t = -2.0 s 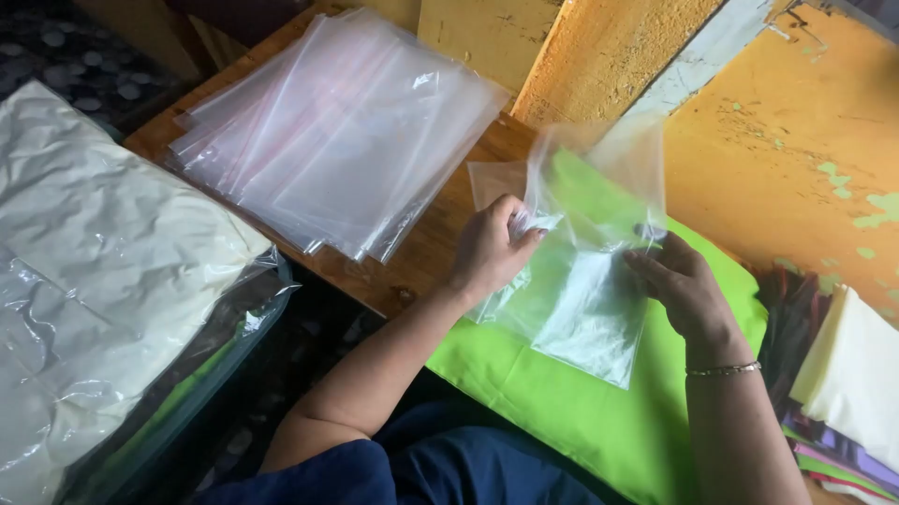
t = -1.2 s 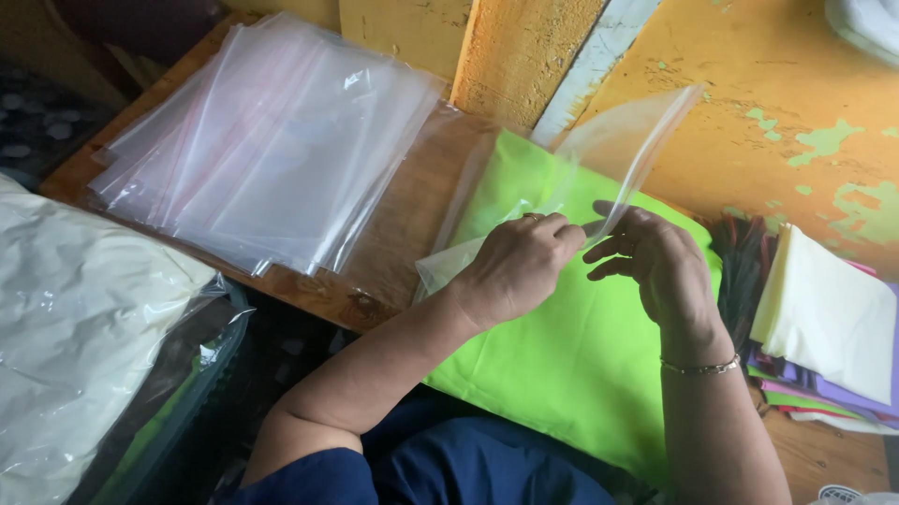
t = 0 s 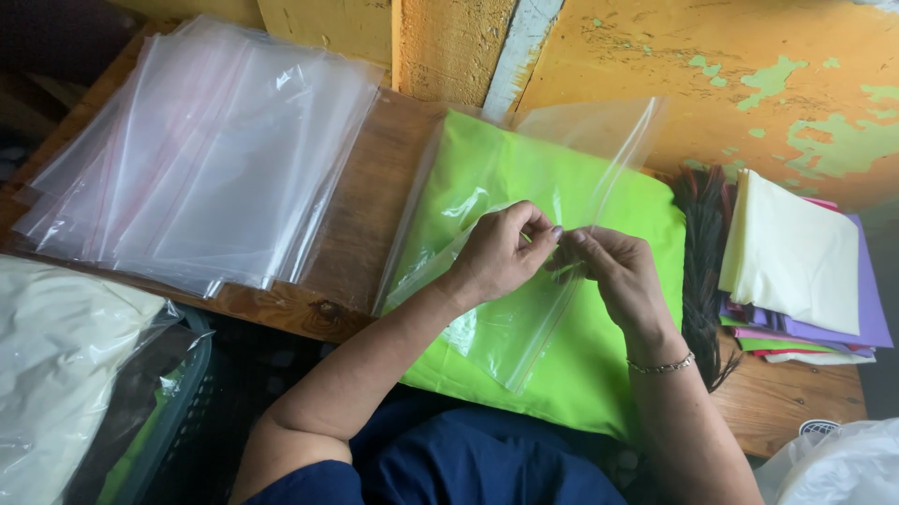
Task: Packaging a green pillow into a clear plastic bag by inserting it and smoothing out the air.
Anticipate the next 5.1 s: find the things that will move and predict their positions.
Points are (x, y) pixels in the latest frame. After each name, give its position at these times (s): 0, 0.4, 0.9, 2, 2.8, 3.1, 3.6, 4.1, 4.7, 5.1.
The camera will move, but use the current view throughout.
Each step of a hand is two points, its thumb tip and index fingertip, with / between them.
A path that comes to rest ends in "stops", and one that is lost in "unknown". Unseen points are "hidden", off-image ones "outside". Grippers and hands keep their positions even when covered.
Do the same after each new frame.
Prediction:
green pillow: (537, 274) (537, 274) (537, 274) (531, 274) (537, 289) (593, 278) (585, 293) (571, 315) (601, 290) (574, 289)
clear plastic zip bag: (513, 238) (485, 229) (489, 218) (434, 209) (428, 192) (436, 176) (409, 211) (405, 186) (438, 183) (454, 192)
left hand: (557, 232)/(550, 235) (532, 216)/(528, 229) (531, 236)/(497, 196) (450, 238)/(448, 223) (448, 210)/(446, 148) (400, 184)/(430, 115) (457, 207)/(473, 180) (489, 173)/(487, 147) (476, 273)/(505, 231) (552, 301)/(572, 239)
right hand: (570, 230)/(551, 250) (569, 237)/(561, 259) (549, 250)/(546, 242) (573, 209)/(591, 173) (551, 350)/(571, 265) (657, 320)/(647, 278) (642, 340)/(630, 291) (586, 333)/(548, 308) (615, 306)/(602, 261) (569, 307)/(565, 277)

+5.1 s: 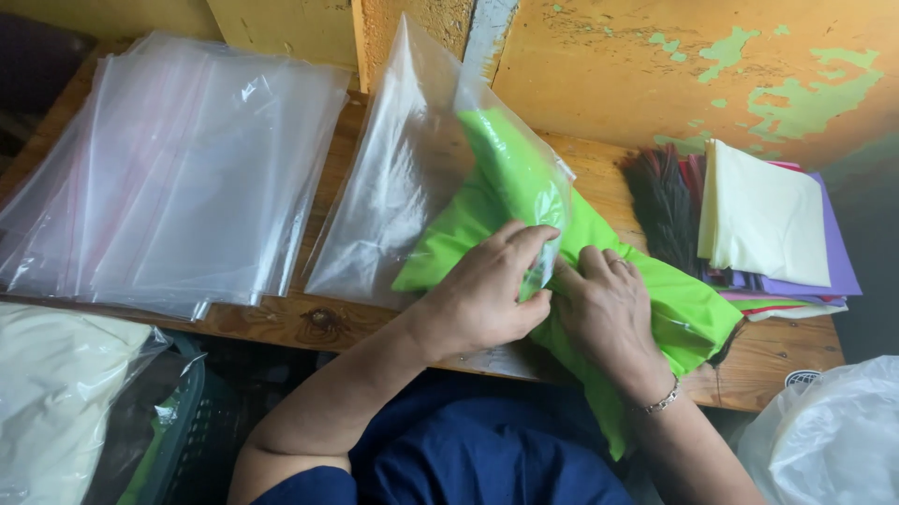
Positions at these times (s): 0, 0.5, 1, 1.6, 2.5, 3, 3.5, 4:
green pillow: (562, 274) (547, 275) (523, 256) (499, 247) (540, 238) (528, 234) (513, 228) (497, 224)
clear plastic zip bag: (435, 189) (415, 214) (417, 211) (419, 209) (485, 195) (485, 191) (464, 194) (463, 194)
left hand: (543, 288)/(556, 225) (516, 209)/(501, 149) (539, 208)/(527, 150) (570, 206)/(547, 154) (556, 211)/(543, 164) (554, 221)/(546, 170) (572, 191)/(543, 141) (638, 232)/(606, 214)
right hand: (559, 292)/(552, 263) (626, 277)/(675, 223) (588, 255)/(591, 229) (545, 210)/(545, 215) (627, 214)/(670, 187) (563, 320)/(622, 235) (608, 279)/(608, 245) (589, 273)/(589, 245)

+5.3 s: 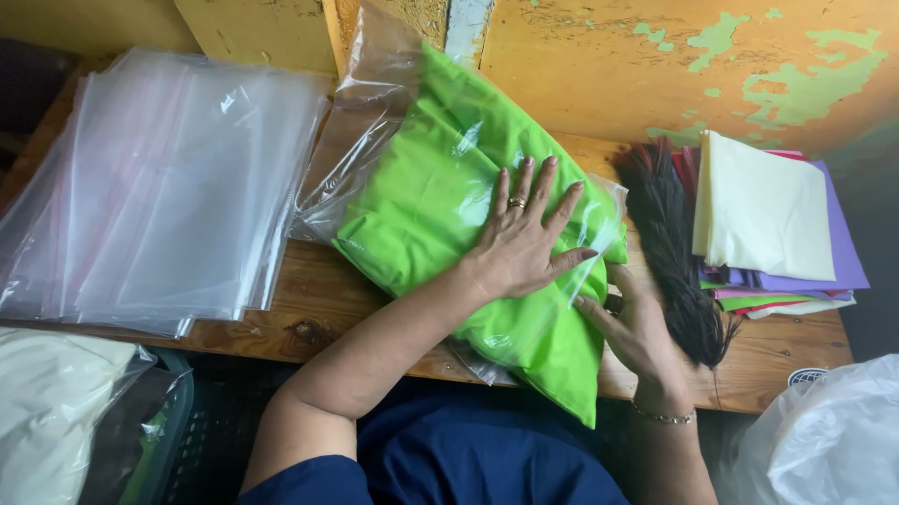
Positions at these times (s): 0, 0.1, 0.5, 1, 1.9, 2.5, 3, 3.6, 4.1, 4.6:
green pillow: (485, 231) (478, 222) (466, 201) (505, 236) (462, 217) (468, 232) (453, 233) (467, 228) (467, 232) (478, 230)
clear plastic zip bag: (457, 203) (457, 199) (466, 201) (498, 236) (481, 229) (489, 236) (484, 237) (492, 235) stops
left hand: (599, 251)/(580, 185) (610, 255)/(588, 189) (647, 262)/(632, 196) (592, 258)/(579, 191) (601, 252)/(583, 191) (535, 201)/(504, 152) (537, 205)/(511, 142) (544, 215)/(520, 161) (544, 204)/(518, 141) (537, 209)/(507, 151)
right hand: (576, 299)/(593, 253) (575, 282)/(581, 252) (594, 256)/(598, 234) (598, 331)/(584, 275) (583, 314)/(577, 292) (595, 304)/(591, 283) (610, 287)/(608, 268) (614, 274)/(615, 256) (599, 222)/(601, 205) (589, 193)/(586, 197)

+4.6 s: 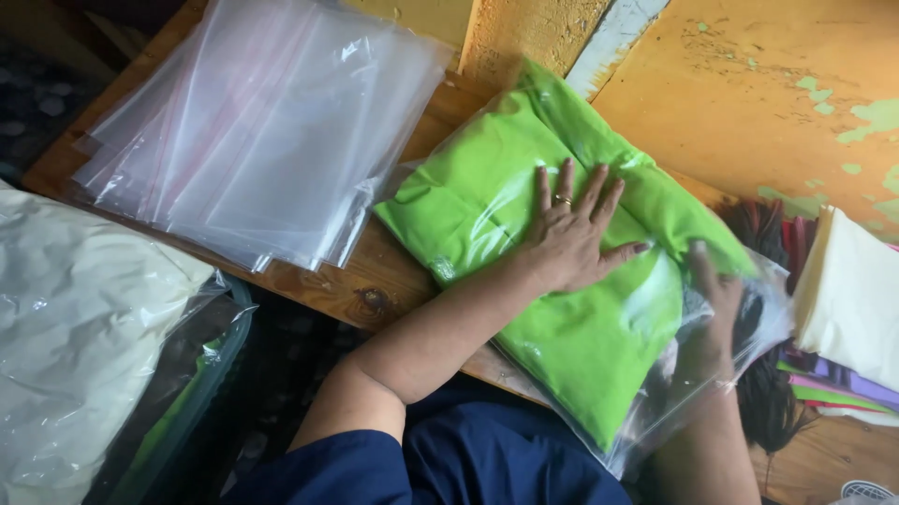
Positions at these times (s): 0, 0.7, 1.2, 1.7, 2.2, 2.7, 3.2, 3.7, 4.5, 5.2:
green pillow: (562, 245) (563, 256) (560, 246) (563, 250) (574, 263) (565, 241) (569, 238) (567, 243) (577, 292) (590, 297)
clear plastic zip bag: (579, 255) (583, 266) (568, 250) (567, 250) (581, 264) (572, 242) (576, 240) (574, 244) (584, 293) (600, 299)
left hand: (644, 245)/(619, 175) (585, 235)/(559, 182) (594, 196)/(583, 149) (589, 215)/(572, 171) (605, 202)/(597, 165) (606, 184)/(594, 150) (603, 187)/(591, 153) (602, 196)/(589, 160) (576, 178)/(552, 136) (607, 199)/(580, 158)
right hand: (693, 240)/(683, 243) (881, 322)/(868, 293) (586, 266)/(629, 225) (588, 259)/(622, 219) (629, 227)/(645, 198) (610, 203)/(633, 175) (601, 207)/(627, 180) (596, 216)/(625, 186) (618, 271)/(648, 251) (612, 225)/(631, 196)

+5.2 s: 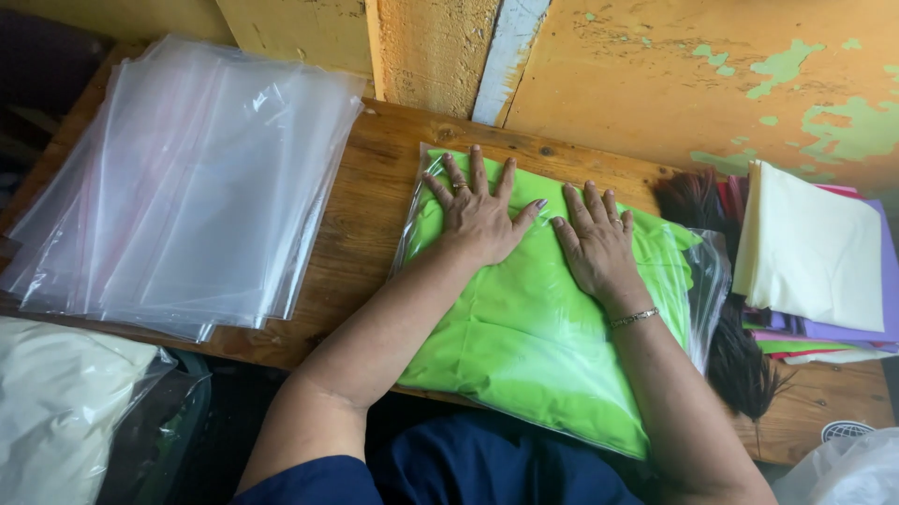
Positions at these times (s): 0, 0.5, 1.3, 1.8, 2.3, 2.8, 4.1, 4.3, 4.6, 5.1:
green pillow: (545, 295) (542, 297) (544, 308) (533, 303) (526, 310) (527, 312) (500, 300) (499, 300) (514, 306) (509, 294)
clear plastic zip bag: (555, 295) (553, 297) (549, 308) (539, 304) (532, 311) (530, 313) (521, 304) (523, 303) (528, 309) (530, 298)
left hand: (537, 198)/(507, 160) (537, 205)/(507, 165) (528, 205)/(502, 165) (554, 255)/(535, 208) (602, 262)/(579, 209) (598, 267)/(580, 209) (611, 274)/(596, 207) (606, 283)/(597, 215) (593, 290)/(593, 221) (592, 297)/(587, 227)
right hand: (552, 220)/(567, 187) (542, 224)/(562, 190) (640, 248)/(668, 214) (666, 292)/(696, 298) (687, 321)/(674, 317) (692, 302)/(669, 291) (642, 294)/(635, 283) (642, 288)/(635, 281) (658, 292)/(651, 290) (552, 414)/(566, 343)

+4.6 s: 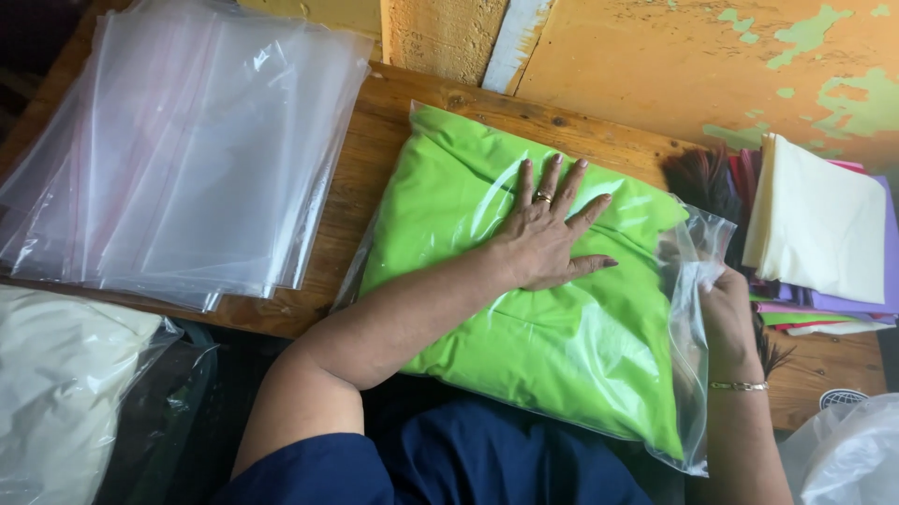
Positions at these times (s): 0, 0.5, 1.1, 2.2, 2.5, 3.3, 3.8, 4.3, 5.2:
green pillow: (527, 278) (524, 265) (531, 254) (538, 256) (535, 257) (537, 250) (538, 254) (525, 256) (549, 189)
clear plastic zip bag: (541, 281) (545, 269) (544, 258) (552, 257) (546, 259) (546, 254) (543, 254) (528, 256) (568, 194)
left hand: (612, 260)/(611, 191) (609, 268)/(603, 198) (617, 225)/(603, 169) (621, 211)/(617, 150) (561, 282)/(547, 227) (557, 273)/(548, 218) (568, 284)/(547, 228) (568, 346)/(565, 277) (600, 345)/(591, 321)
right hand: (671, 264)/(663, 262) (569, 382)/(584, 312) (556, 323)/(585, 266) (610, 314)/(629, 267) (547, 300)/(572, 246) (543, 285)/(571, 238) (610, 285)/(621, 235) (579, 192)/(607, 122) (615, 287)/(626, 262)

